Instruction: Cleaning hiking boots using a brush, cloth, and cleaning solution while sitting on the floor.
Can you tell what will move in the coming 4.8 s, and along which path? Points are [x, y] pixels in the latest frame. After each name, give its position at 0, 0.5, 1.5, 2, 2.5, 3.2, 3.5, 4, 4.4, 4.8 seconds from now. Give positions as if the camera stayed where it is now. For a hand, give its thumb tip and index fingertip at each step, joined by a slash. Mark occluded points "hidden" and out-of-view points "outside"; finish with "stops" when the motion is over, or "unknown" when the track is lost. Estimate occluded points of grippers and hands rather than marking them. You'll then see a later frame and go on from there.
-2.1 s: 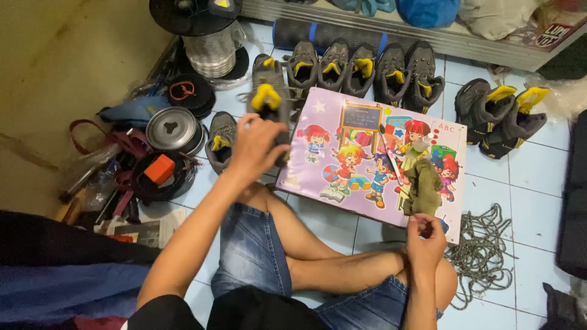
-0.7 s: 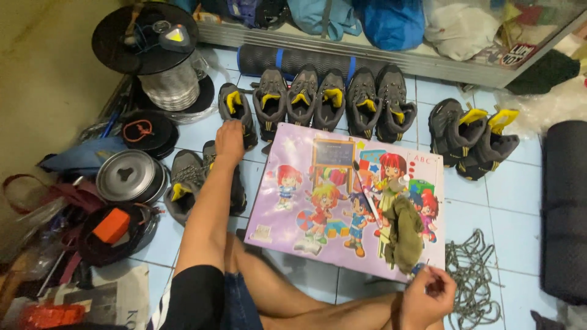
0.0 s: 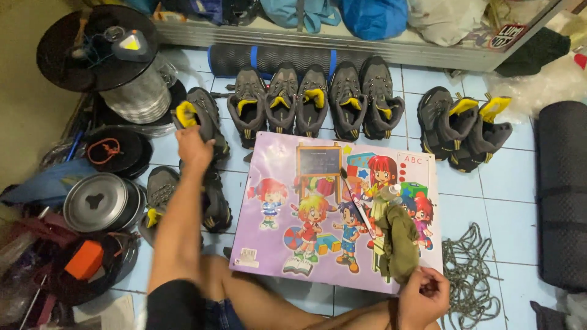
gray hiking boot with yellow tongue: [202, 124] [226, 171] [301, 250] [298, 241] [294, 231] [276, 241] [259, 235] [202, 207] [197, 188] [197, 194]
small clear spray bottle: [382, 197] [382, 197] [381, 189] [385, 227] [358, 237] [344, 254] [347, 246] [347, 241] [324, 233] [340, 216]
left hand: [214, 141]/[199, 127] [198, 208]/[194, 181] [307, 208]/[265, 214] [278, 216]/[258, 196] [295, 190]/[266, 176] [246, 230]/[246, 214] [252, 236]/[239, 208] [241, 223]/[234, 200] [231, 207]/[238, 189] [227, 210]/[226, 190]
right hand: [422, 270]/[422, 271] [424, 275]/[425, 275] [372, 206]/[393, 187] [391, 249]/[410, 223] [355, 256]/[365, 226] [337, 279]/[351, 253] [341, 267]/[358, 245] [337, 262]/[357, 240] [312, 260]/[334, 232] [328, 239]/[351, 213]

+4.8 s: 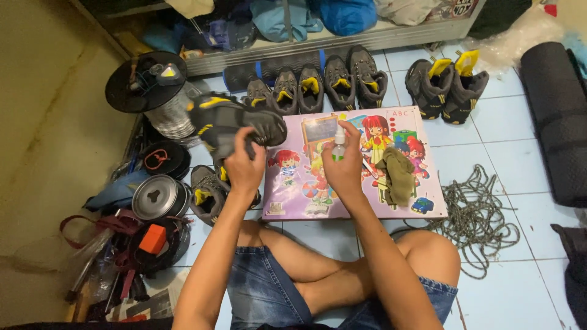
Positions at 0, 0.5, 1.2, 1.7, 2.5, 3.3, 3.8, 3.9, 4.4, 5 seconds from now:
gray hiking boot with yellow tongue: [235, 125] [294, 140] [305, 153] [293, 136] [278, 129] [269, 139] [298, 172] [298, 175] [298, 171] [293, 173]
small clear spray bottle: [339, 145] [362, 159] [374, 180] [371, 155] [355, 170] [362, 167] [374, 135] stops
pink and white toothbrush: [368, 166] [368, 166] [368, 166] [368, 166] [368, 166] [368, 166] [368, 166] [368, 166] [368, 166] [354, 152]
left hand: [255, 145]/[253, 127] [250, 131]/[253, 138] [294, 159]/[294, 125] [277, 115]/[274, 108] [251, 109]/[238, 109] [251, 156]/[254, 138] [267, 184]/[287, 173] [270, 189]/[284, 174] [289, 187]/[285, 160] [268, 170]/[277, 168]
right hand: [328, 149]/[340, 124] [355, 157]/[369, 138] [364, 182]/[375, 163] [366, 156]/[377, 133] [347, 165]/[361, 148] [355, 165]/[367, 147] [365, 141]/[374, 126] [363, 143]/[370, 129] [358, 150]/[359, 148] [360, 163]/[357, 160]

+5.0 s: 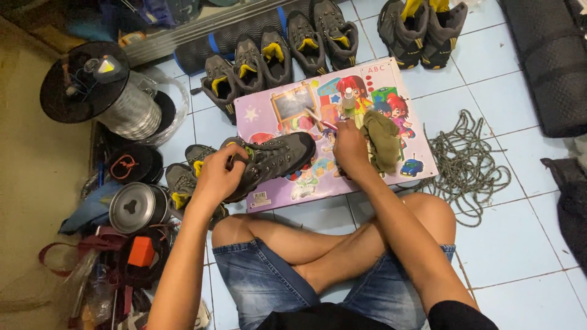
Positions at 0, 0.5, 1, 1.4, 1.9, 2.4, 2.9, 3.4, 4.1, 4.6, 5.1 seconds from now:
gray hiking boot with yellow tongue: [266, 161] [264, 153] [254, 153] [247, 155] [247, 151] [248, 156] [256, 157] [259, 156] [268, 158] stops
pink and white toothbrush: [328, 126] [286, 167] [275, 138] [265, 142] [242, 157] [245, 147] [256, 135] [285, 143] [292, 140] [302, 143] [283, 148]
left hand: [237, 164]/[247, 160] [249, 137]/[245, 139] [223, 130]/[228, 141] [221, 129]/[227, 136] [211, 128]/[214, 127] [209, 127]/[218, 125] [210, 130]/[239, 137] [227, 129]/[240, 137] [249, 131]/[252, 143] [252, 132]/[254, 142] [240, 130]/[244, 141]
right hand: [340, 132]/[336, 130] [306, 179]/[294, 170] [294, 152]/[279, 137] [288, 151]/[271, 139] [274, 164]/[253, 155] [279, 155]/[258, 144] [285, 149]/[267, 138] [309, 155]/[289, 141] [314, 155]/[296, 139] [324, 160]/[307, 144] [304, 162]/[290, 147]

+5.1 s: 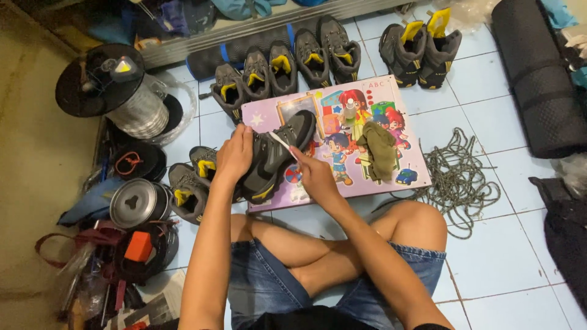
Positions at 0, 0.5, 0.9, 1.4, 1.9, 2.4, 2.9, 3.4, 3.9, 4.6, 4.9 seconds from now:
gray hiking boot with yellow tongue: [272, 156] [260, 153] [249, 153] [251, 148] [255, 150] [266, 150] [275, 151] [270, 149] stops
pink and white toothbrush: [287, 148] [288, 151] [285, 143] [285, 141] [289, 132] [291, 134] [318, 138] [305, 153] [276, 159] [269, 150] [267, 149]
left hand: [248, 129]/[251, 141] [229, 122]/[237, 135] [218, 124]/[223, 139] [219, 125]/[224, 137] [223, 123]/[226, 135] [239, 122]/[243, 132] [251, 122]/[253, 127] [242, 123]/[246, 132] [235, 123]/[240, 134] [234, 128]/[236, 125] [236, 133]/[247, 127]
right hand: [305, 164]/[292, 149] [306, 168]/[292, 152] [296, 170]/[285, 157] [302, 164]/[295, 149] [310, 144]/[297, 138] [315, 143]/[296, 134] [338, 155]/[322, 142] [323, 172]/[314, 163] [299, 174]/[288, 167] [291, 167]/[274, 153] [292, 165]/[274, 152]

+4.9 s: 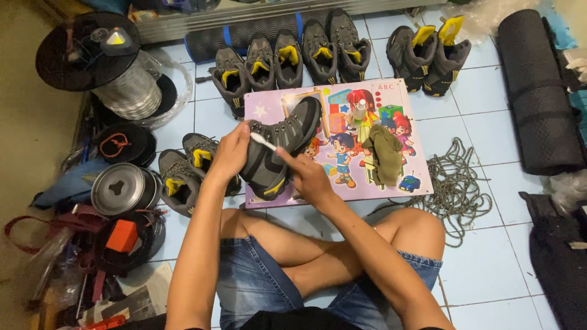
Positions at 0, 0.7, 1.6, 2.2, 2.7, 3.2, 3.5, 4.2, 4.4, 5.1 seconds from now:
gray hiking boot with yellow tongue: [278, 145] [278, 149] [260, 148] [260, 143] [260, 144] [261, 143] [263, 147] [271, 144] stops
pink and white toothbrush: [271, 147] [277, 158] [303, 144] [297, 119] [290, 159] [265, 155] [259, 143] [306, 166] [308, 171] [306, 162]
left hand: [243, 128]/[253, 121] [243, 130]/[255, 123] [220, 133]/[232, 126] [221, 134]/[226, 129] [218, 143]/[226, 136] [218, 141]/[225, 134] [226, 134]/[235, 125] [236, 130]/[245, 121] [238, 130]/[248, 120] [258, 136]/[247, 118]
right hand: [295, 166]/[279, 151] [299, 173]/[283, 162] [325, 162]/[305, 153] [318, 140]/[303, 122] [316, 172]/[300, 165] [293, 161]/[269, 155] [289, 152]/[267, 144] [328, 188]/[310, 180] [333, 182]/[315, 174] [311, 158]/[329, 165]

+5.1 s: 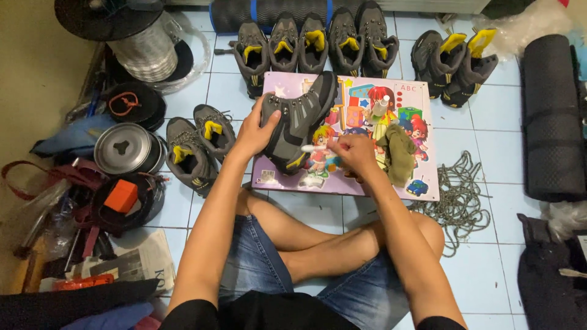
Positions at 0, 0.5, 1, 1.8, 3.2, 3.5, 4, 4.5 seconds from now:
gray hiking boot with yellow tongue: [295, 124] [301, 123] [301, 123] [299, 123] [308, 126] [308, 125] [301, 120] [300, 119]
pink and white toothbrush: [321, 148] [307, 157] [305, 168] [308, 163] [314, 142] [301, 158] [314, 169] [310, 167]
left hand: [282, 111]/[272, 92] [283, 111]/[276, 92] [284, 112]/[278, 93] [279, 111]/[272, 94] [285, 133]/[296, 107] [283, 127]/[295, 114] [288, 148]/[300, 115] [298, 141]/[306, 116]
right hand: [327, 144]/[343, 154] [310, 151]/[333, 156] [309, 160]/[329, 164] [315, 161]/[332, 161] [317, 143]/[331, 153] [307, 157]/[327, 163] [319, 169]/[337, 170] [318, 169]/[337, 169]

